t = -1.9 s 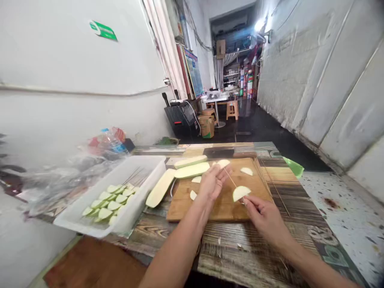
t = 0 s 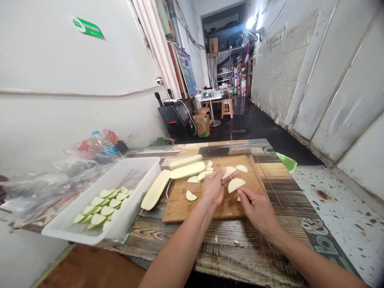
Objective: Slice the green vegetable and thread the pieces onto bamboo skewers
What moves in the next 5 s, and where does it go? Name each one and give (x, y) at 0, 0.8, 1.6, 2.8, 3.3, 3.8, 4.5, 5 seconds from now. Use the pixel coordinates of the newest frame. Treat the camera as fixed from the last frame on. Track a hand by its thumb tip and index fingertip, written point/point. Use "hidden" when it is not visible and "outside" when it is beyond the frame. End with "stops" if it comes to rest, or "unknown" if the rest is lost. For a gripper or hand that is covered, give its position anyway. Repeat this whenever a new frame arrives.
bamboo skewer with zucchini: (236, 185) (248, 174) (234, 175) (234, 178) (228, 188) stops
half-moon zucchini slice: (229, 171) (241, 165) (228, 166) (229, 169) (223, 181) stops
left hand: (228, 168)/(230, 169) (219, 162)/(225, 164) (232, 170)/(231, 166) (209, 158)/(215, 154) (203, 160)/(206, 157) stops
right hand: (239, 192)/(235, 196) (252, 179)/(248, 185) (242, 187)/(236, 186) (243, 194)/(236, 191) (237, 202)/(231, 199) stops

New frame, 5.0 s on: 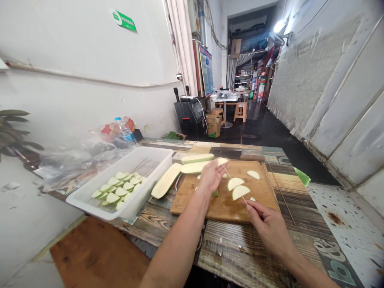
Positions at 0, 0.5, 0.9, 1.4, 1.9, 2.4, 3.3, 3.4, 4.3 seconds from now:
half-moon zucchini slice: (221, 162) (222, 162) (221, 162) (223, 161) (226, 162) (225, 164) (228, 166) (228, 166) (234, 170)
left hand: (218, 160)/(220, 158) (219, 161)/(222, 159) (218, 161)/(221, 159) (219, 161)/(222, 159) (222, 161)/(225, 161) (222, 161)/(224, 163) (224, 163)/(225, 165) (225, 163)/(225, 165) (233, 166)/(236, 168)

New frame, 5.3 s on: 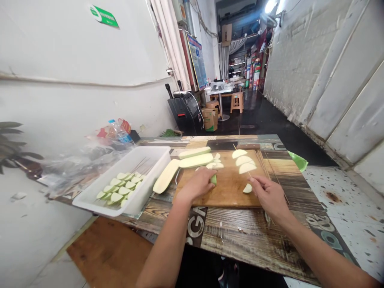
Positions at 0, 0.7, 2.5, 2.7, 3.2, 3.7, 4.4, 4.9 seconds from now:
bamboo skewer with zucchini: (247, 168) (256, 163) (269, 155) (265, 157) (243, 172) (240, 175) stops
half-moon zucchini slice: (244, 161) (252, 155) (266, 147) (262, 149) (238, 165) (234, 167) stops
half-moon zucchini slice: (239, 154) (248, 148) (263, 140) (258, 141) (233, 158) (229, 161) stops
half-moon zucchini slice: hidden hidden hidden (229, 151) (223, 150) stops
left hand: (214, 184)/(219, 175) (209, 183)/(216, 172) (224, 160)/(225, 151) (232, 156)/(232, 152) (221, 150)/(221, 148) (220, 149)/(220, 148) stops
right hand: (251, 178)/(247, 180) (259, 173)/(254, 173) (271, 166)/(264, 165) (267, 168)/(261, 167) (248, 184)/(244, 185) (247, 186)/(242, 186) stops

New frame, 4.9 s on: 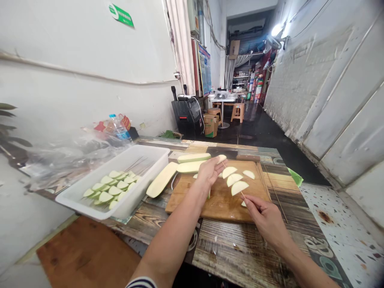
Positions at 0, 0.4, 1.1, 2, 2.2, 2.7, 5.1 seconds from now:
bamboo skewer with zucchini: (239, 188) (240, 188) (241, 187) (241, 186) (242, 184) (240, 186) (255, 177)
half-moon zucchini slice: (234, 179) (235, 179) (235, 178) (236, 177) (237, 175) (235, 178) (252, 168)
half-moon zucchini slice: (229, 171) (229, 171) (231, 170) (231, 168) (232, 168) (230, 170) (248, 160)
half-moon zucchini slice: (221, 158) (223, 159) (226, 160) (228, 162) (229, 161) (223, 161) hidden
half-moon zucchini slice: (249, 174) (249, 174) (249, 174) (249, 174) (249, 174) (249, 174) (231, 158)
left hand: (219, 158)/(219, 158) (221, 159)/(221, 159) (223, 157)/(226, 159) (227, 159)/(228, 161) (227, 157)/(230, 159) (221, 161)/(223, 161) (228, 158)/(230, 157)
right hand: (246, 200)/(240, 198) (247, 200)/(240, 198) (247, 200)/(240, 197) (247, 199)/(240, 195) (248, 197)/(241, 194) (247, 197)/(238, 196) (258, 192)/(253, 191)

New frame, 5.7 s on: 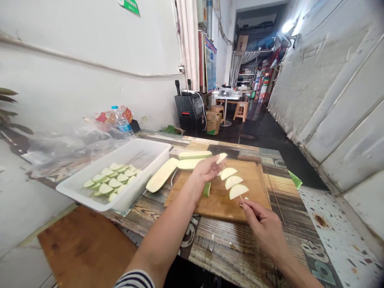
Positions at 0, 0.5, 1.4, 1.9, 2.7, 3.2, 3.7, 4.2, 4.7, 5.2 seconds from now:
left hand: (220, 157)/(222, 157) (220, 156)/(221, 156) (221, 156)/(222, 157) (223, 158)/(224, 160) stops

